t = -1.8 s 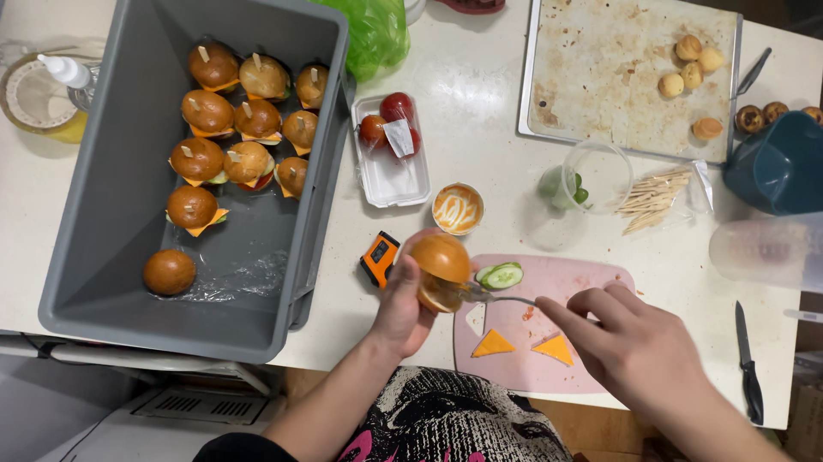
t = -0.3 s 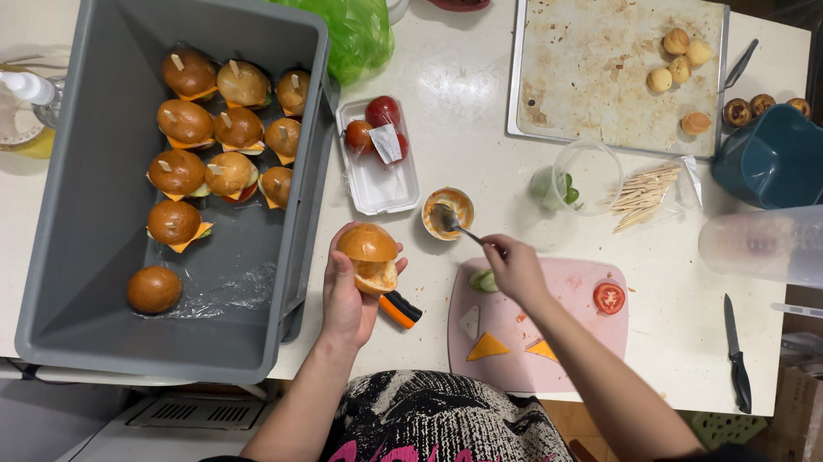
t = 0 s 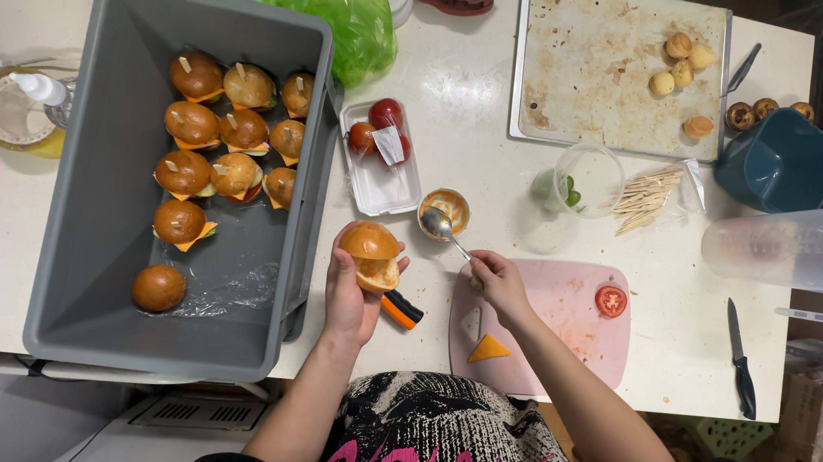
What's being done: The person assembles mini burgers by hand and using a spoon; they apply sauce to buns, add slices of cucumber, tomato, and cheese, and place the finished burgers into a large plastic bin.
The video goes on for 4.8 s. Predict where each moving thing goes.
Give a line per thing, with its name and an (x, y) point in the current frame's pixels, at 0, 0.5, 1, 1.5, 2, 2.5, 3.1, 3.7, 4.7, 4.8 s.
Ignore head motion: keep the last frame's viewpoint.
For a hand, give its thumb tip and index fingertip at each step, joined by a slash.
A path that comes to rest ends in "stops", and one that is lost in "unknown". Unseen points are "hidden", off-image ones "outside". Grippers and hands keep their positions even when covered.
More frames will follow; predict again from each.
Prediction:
split mini burger bun: (370, 254) (397, 262) (439, 286) (397, 264) (365, 256) (383, 263) (406, 273) (447, 292) (365, 254) (365, 253)
metal spoon: (455, 243) (480, 305) (508, 324) (513, 271) (474, 224) (455, 241) (487, 314) (497, 329) (481, 216) (480, 213)
left hand: (334, 253)/(363, 224) (356, 260)/(387, 228) (403, 287)/(435, 247) (375, 271)/(390, 233) (337, 260)/(355, 225) unknown
right hand: (474, 262)/(466, 258) (529, 334)/(522, 317) (618, 378)/(556, 315) (598, 309)/(562, 273) (493, 239)/(489, 234) (471, 261)/(463, 260) (545, 338)/(531, 318) (604, 381)/(541, 322) (501, 223)/(498, 224) (499, 218)/(498, 218)

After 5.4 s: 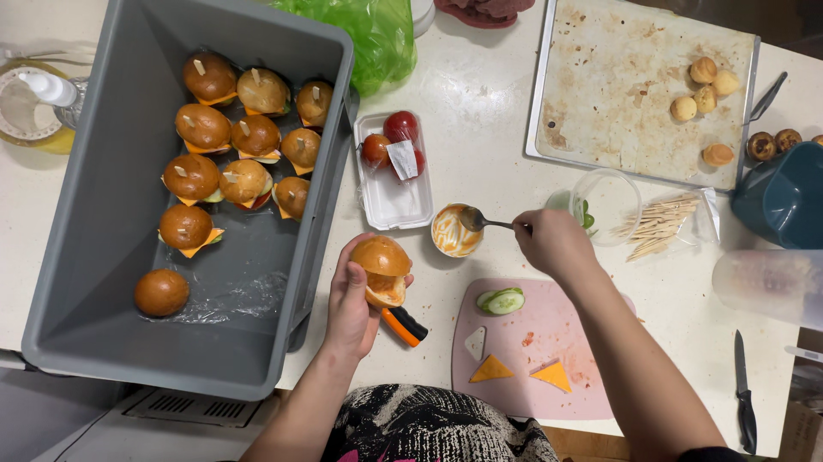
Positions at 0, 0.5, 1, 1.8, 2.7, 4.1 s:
split mini burger bun: (382, 268) (378, 272) (374, 273) (432, 318) (431, 349) (442, 356)
metal spoon: (495, 223) (482, 198) (455, 203) (517, 417) outside outside
left hand: (350, 266)/(374, 238) (347, 272)/(369, 241) (346, 274)/(366, 245) (384, 322)/(425, 270) (390, 385)/(421, 295) (409, 338)/(446, 311)
right hand: (519, 227)/(516, 229) (507, 197)/(504, 199) (480, 190)/(474, 196) (608, 388)/(576, 355) outside/(543, 401) outside/(571, 429)

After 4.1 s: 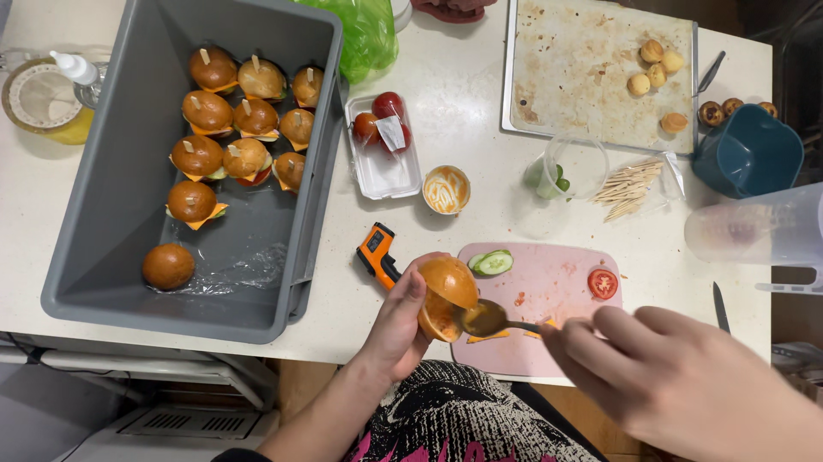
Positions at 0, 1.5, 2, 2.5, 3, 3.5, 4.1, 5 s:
split mini burger bun: (444, 293) (440, 285) (433, 270) (390, 256) (391, 244) (429, 266) (466, 293) (466, 294)
metal spoon: (517, 325) (518, 318) (486, 287) (545, 224) (497, 210) (480, 204) stops
tomato slice: (602, 284) (602, 284) (602, 284) (602, 284) (602, 284) (602, 284) (611, 279) (619, 307)
left hand: (413, 270)/(445, 258) (408, 285)/(442, 251) (394, 274)/(422, 239) (343, 261)/(379, 221) (350, 237)/(390, 214) (396, 259)/(426, 238) (464, 274)/(454, 267) (573, 306)/(565, 286)
right hand: (621, 388)/(564, 327) (633, 380)/(572, 317) (569, 364)/(530, 295) (619, 247)/(613, 238) (517, 224)/(515, 220) (593, 272)/(593, 266) (578, 290)/(601, 261) (608, 305)/(601, 295)

